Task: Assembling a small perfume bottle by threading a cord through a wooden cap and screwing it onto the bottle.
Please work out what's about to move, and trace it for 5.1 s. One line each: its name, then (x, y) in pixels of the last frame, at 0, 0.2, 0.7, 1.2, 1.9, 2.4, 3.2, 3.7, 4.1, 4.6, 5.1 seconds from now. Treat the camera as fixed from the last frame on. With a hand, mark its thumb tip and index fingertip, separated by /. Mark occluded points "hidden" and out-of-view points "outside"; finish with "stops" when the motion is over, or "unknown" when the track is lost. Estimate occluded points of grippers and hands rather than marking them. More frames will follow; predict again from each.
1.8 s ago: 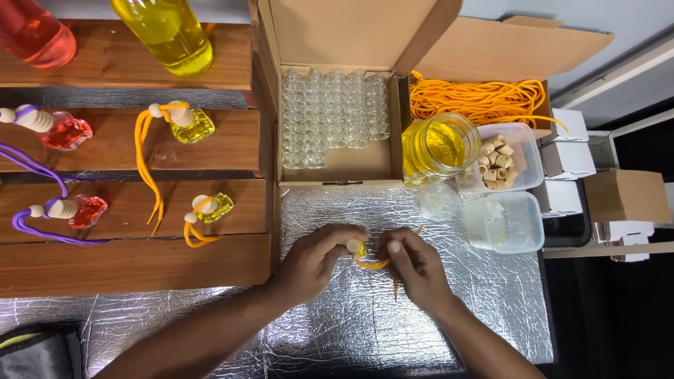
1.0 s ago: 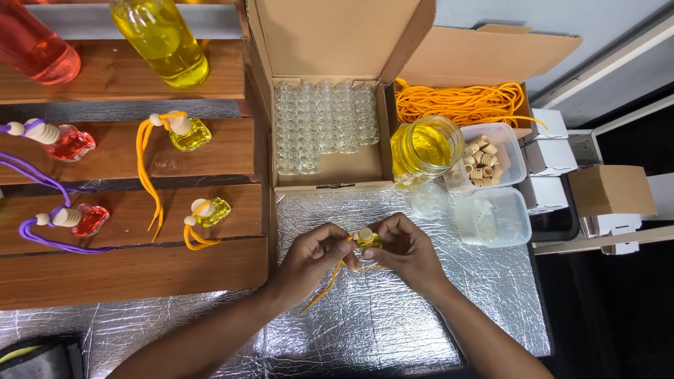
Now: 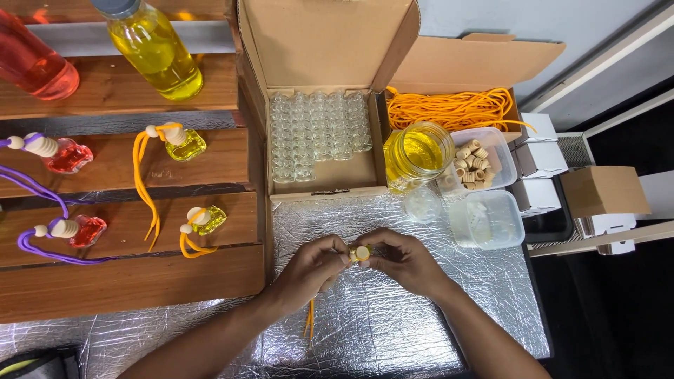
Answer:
small yellow perfume bottle with wooden cap and orange cord: (360, 254) (363, 255) (361, 251) (366, 259) (367, 259) (366, 255) (377, 233) (378, 233) (368, 245) (366, 251) (364, 249)
left hand: (348, 261)/(346, 269) (351, 262)/(350, 266) (349, 256)/(350, 260) (350, 260)/(351, 268) (356, 266)/(347, 274) (355, 260)/(353, 268) (331, 256)/(330, 274) (317, 246)/(325, 269) (349, 253)/(348, 255) (351, 254)/(347, 270) (345, 253)/(343, 268)
right hand: (363, 263)/(356, 245) (365, 263)/(356, 245) (359, 271)/(355, 242) (356, 270)/(352, 254) (356, 271)/(359, 261) (359, 270)/(362, 248) (379, 243)/(372, 228) (375, 246)/(372, 229) (362, 261)/(362, 237) (360, 264)/(358, 249) (357, 258)/(355, 248)

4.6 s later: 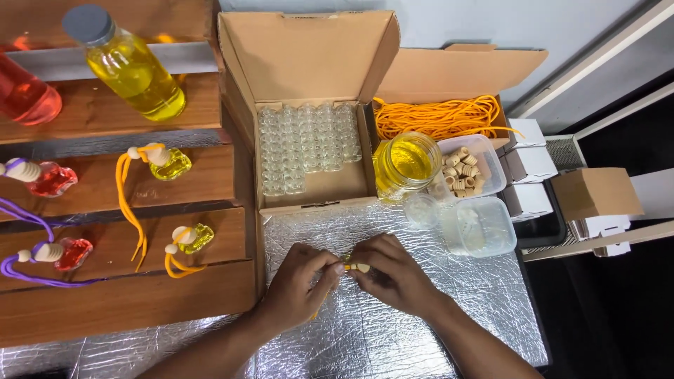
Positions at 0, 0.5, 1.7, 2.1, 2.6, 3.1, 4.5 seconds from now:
small yellow perfume bottle with wooden cap and orange cord: (356, 264) (354, 262) (357, 250) (356, 243) (352, 238) (345, 231) (343, 219)
left hand: (341, 268)/(338, 284) (335, 267)/(334, 282) (326, 284)/(338, 296) (332, 273)/(343, 254) (334, 273)/(342, 246) (337, 275)/(335, 235) (336, 268)/(329, 226)
right hand: (351, 278)/(348, 263) (347, 272)/(345, 261) (352, 259)/(350, 242) (357, 253)/(358, 237) (359, 249)/(360, 234) (359, 249)/(352, 233) (359, 256)/(351, 227)

